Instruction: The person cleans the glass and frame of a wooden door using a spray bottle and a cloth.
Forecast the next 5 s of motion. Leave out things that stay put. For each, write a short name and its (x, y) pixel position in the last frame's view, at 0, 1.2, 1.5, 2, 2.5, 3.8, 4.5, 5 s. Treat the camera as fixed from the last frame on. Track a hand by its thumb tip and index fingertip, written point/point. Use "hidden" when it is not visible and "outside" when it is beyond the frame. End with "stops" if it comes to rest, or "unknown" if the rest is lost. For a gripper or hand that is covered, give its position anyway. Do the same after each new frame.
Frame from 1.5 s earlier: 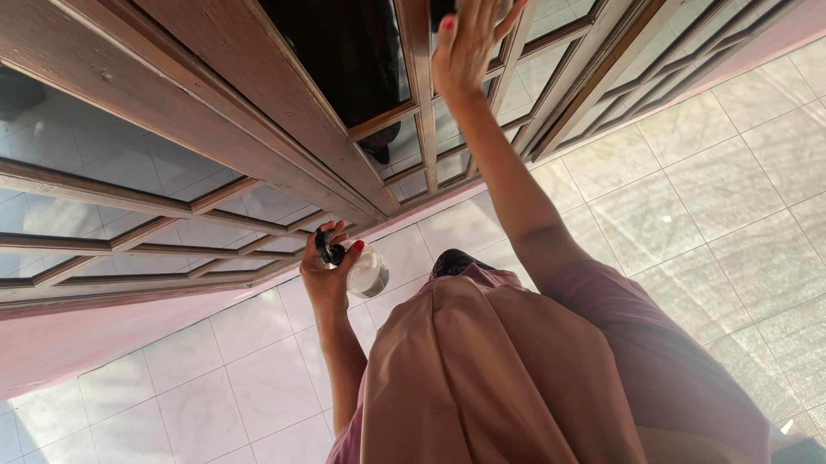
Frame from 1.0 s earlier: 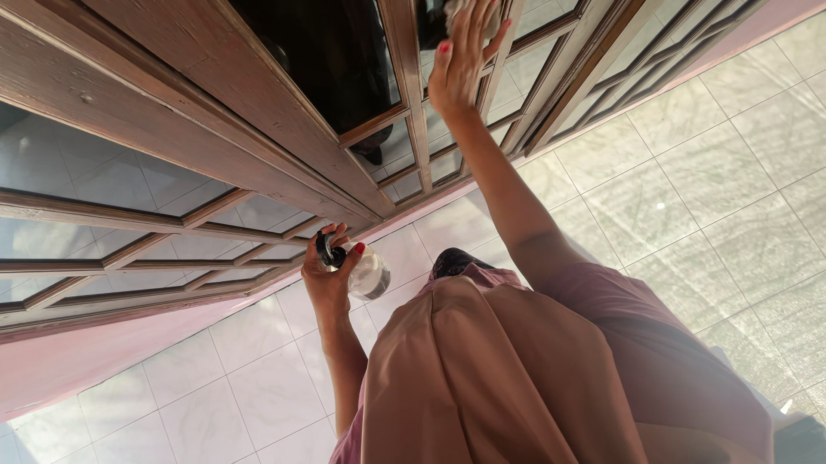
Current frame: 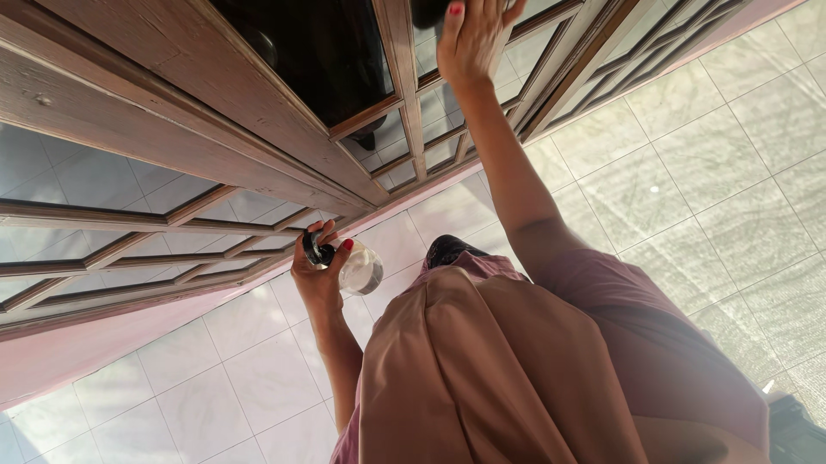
clear spray bottle with black nozzle: (350, 264) (394, 217) (396, 217) (384, 238) (383, 237) (384, 240) (388, 261) (388, 263)
beige cleaning cloth: hidden hidden (412, 134) (385, 152) (367, 147) (382, 137) (367, 158) (362, 154)
left hand: (350, 245)/(323, 224) (403, 193)/(384, 182) (406, 195)/(385, 182) (391, 213)/(368, 202) (390, 214)/(368, 204) (389, 225)/(368, 218) (395, 247)/(375, 239) (396, 251)/(376, 242)

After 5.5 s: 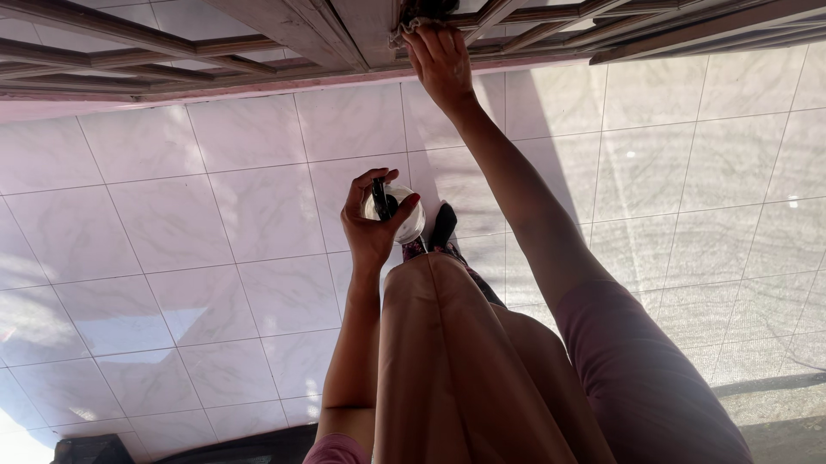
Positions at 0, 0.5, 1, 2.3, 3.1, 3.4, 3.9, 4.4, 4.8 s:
clear spray bottle with black nozzle: (396, 213) (405, 219) (411, 217) (409, 217) (411, 216) (410, 216) (412, 214) (423, 208) (427, 199)
beige cleaning cloth: (413, 28) (469, 24) (492, 19) (432, 8) (467, 6) (428, 17) (444, 29) (466, 32) outside
left hand: (416, 200)/(386, 173) (423, 207)/(396, 180) (431, 206)/(405, 179) (429, 205)/(403, 177) (432, 206)/(405, 177) (431, 206)/(405, 177) (432, 204)/(405, 175) (444, 198)/(419, 168) (446, 185)/(421, 157)
right hand: (414, 45)/(406, 30) (464, 35)/(470, 19) outside (452, 5)/outside outside (420, 35)/(411, 22) (438, 48)/(430, 33) (478, 22)/(482, 4) outside

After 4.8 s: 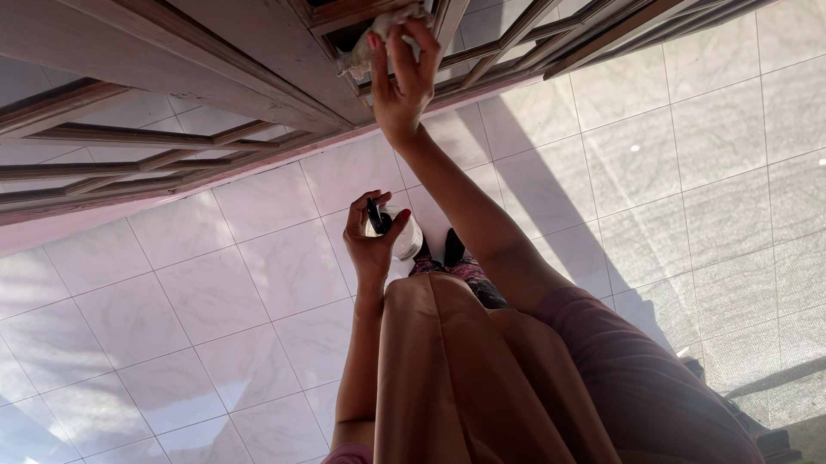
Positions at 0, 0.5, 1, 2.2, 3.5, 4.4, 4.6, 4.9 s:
clear spray bottle with black nozzle: (394, 228) (406, 210) (437, 166) (408, 222) stops
beige cleaning cloth: (378, 36) (384, 82) (468, 167) (379, 53) (425, 50) (392, 91) (393, 102) (385, 103)
left hand: (408, 213)/(381, 192) (422, 193)/(396, 170) (458, 145)/(434, 130) (424, 202)/(395, 184) stops
right hand: (371, 43)/(385, 25) (389, 95)/(379, 86) (466, 160)/(470, 147) (379, 69)/(365, 62) (438, 40)/(443, 26) (393, 85)/(391, 80) (399, 87)/(398, 81) (395, 84)/(399, 79)

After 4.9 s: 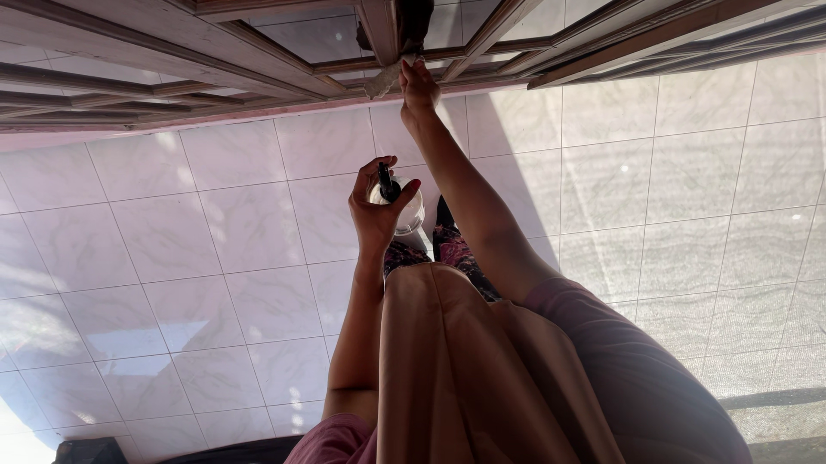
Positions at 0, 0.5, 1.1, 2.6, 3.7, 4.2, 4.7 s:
beige cleaning cloth: (391, 76) (413, 70) (443, 57) (438, 26) (415, 65) (421, 39) (406, 75)
right hand: (404, 58)/(409, 54) (438, 49)/(434, 46) (473, 37)/(469, 33) (473, 26)/(485, 15) (432, 55)/(442, 49) (452, 26)/(461, 13) (417, 55)/(427, 47)

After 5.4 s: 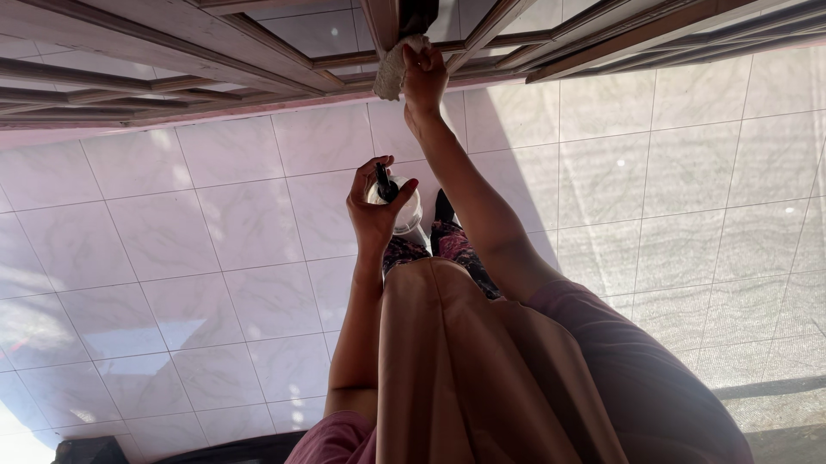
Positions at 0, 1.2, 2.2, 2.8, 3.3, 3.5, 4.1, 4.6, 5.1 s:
clear spray bottle with black nozzle: (396, 201) (398, 201) (390, 203) (397, 197) (448, 174) (469, 155) (443, 173) (402, 199) (407, 201)
beige cleaning cloth: (395, 67) (466, 26) (443, 66) (381, 79) (461, 120) (491, 131) (457, 65) (460, 60) (446, 63)
left hand: (415, 187)/(387, 162) (418, 186)/(390, 161) (407, 187)/(381, 164) (416, 182)/(391, 158) (473, 157)/(452, 125) (494, 139)/(478, 111) (467, 160)/(444, 130) (423, 181)/(401, 157) (426, 184)/(404, 159)
right hand: (406, 52)/(414, 50) (503, 26)/(518, 17) (470, 48)/(476, 47) (389, 65)/(395, 60) (470, 115)/(468, 110) (493, 132)/(489, 125) (481, 61)/(479, 59) (477, 46)/(486, 46) (466, 47)/(472, 46)

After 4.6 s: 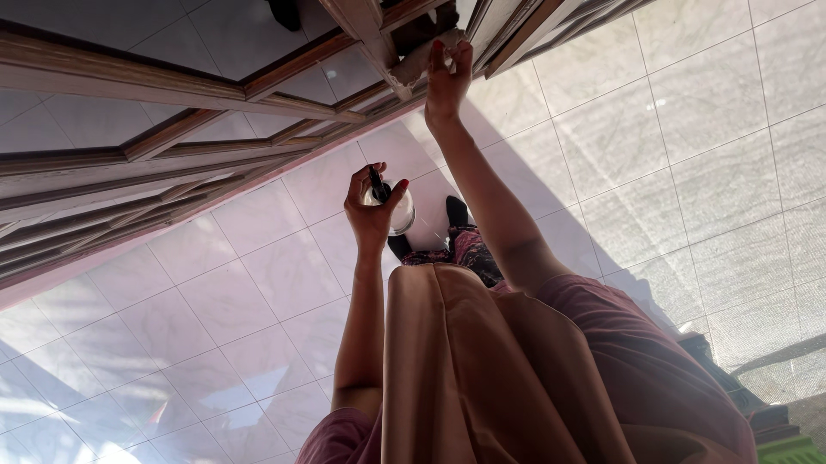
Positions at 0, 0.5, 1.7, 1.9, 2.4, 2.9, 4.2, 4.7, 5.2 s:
beige cleaning cloth: (423, 59) (404, 67) (447, 26) (446, 30) (449, 30) (445, 42) (439, 75) (383, 101) (385, 96)
right hand: (436, 42)/(445, 39) (418, 46)/(425, 44) (454, 22)/(459, 9) (464, 14)/(468, 1) (473, 16)/(481, 1) (466, 27)/(475, 13) (450, 57)/(456, 52) (401, 76)/(405, 76) (392, 74)/(388, 74)

